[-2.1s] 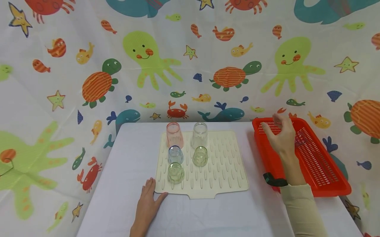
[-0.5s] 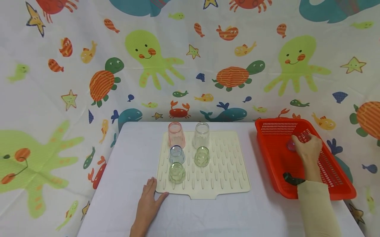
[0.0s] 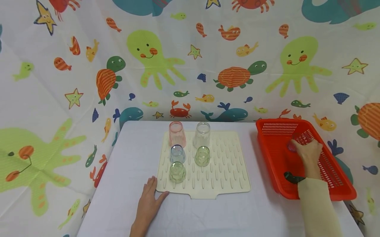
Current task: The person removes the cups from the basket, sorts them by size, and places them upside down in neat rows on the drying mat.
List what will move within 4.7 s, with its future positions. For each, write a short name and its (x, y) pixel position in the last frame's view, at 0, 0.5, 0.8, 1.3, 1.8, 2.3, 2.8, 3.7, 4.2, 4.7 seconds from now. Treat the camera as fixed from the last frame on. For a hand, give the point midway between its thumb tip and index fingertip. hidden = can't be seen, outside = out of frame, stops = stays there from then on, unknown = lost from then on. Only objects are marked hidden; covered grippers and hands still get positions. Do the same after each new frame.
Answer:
clear blue plastic cup: (296, 144) (297, 144) (296, 144) (296, 143) (296, 139) (296, 133) (292, 128) (276, 126) (264, 130) (249, 137)
right hand: (300, 141) (300, 143) (300, 142) (299, 141) (298, 137) (296, 132) (295, 125) (280, 124) (266, 129) (251, 138)

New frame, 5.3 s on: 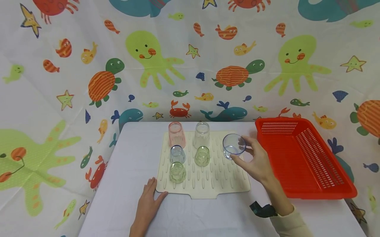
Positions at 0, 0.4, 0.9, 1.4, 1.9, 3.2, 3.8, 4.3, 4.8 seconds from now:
clear blue plastic cup: (233, 146) (226, 152) (220, 158) (215, 163) (208, 170) (197, 182) stops
left hand: (158, 187) (158, 187) (156, 182) (162, 179) (175, 181) (192, 183) (192, 183) (192, 184) (189, 186)
right hand: (234, 148) (226, 154) (220, 160) (215, 165) (207, 172) (196, 183) (197, 183) (191, 188) (193, 190)

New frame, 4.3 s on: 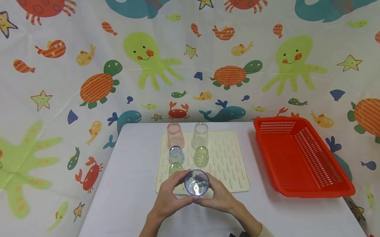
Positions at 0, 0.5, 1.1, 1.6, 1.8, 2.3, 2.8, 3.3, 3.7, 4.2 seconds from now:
clear blue plastic cup: (197, 183) (195, 183) (201, 185) (204, 181) (204, 179) (204, 176) (204, 177) (203, 176) (202, 176) hidden
left hand: (191, 185) (188, 186) (182, 188) (163, 186) (160, 187) stops
right hand: (190, 188) (193, 191) (203, 188) (207, 183) (206, 180) (205, 175) (204, 175) (200, 174) (199, 174) unknown

